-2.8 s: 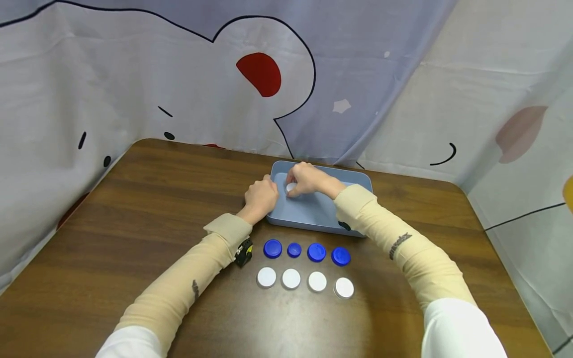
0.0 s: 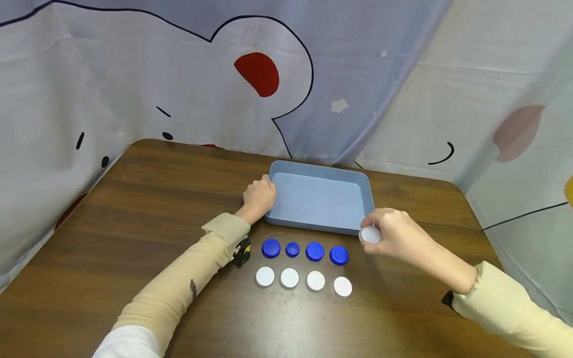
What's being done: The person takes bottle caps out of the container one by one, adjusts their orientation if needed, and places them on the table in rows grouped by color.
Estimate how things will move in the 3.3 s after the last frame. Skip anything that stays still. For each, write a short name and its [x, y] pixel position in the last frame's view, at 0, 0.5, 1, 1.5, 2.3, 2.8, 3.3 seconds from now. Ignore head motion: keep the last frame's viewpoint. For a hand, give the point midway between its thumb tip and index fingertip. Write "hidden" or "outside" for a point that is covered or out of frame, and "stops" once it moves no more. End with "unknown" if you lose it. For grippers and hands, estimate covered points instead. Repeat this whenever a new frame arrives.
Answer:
white bottle cap: [370, 235] [379, 255] [371, 287] [370, 292] stops
right hand: [361, 234] [368, 255] [362, 286] [359, 291] [357, 290] [350, 272] unknown

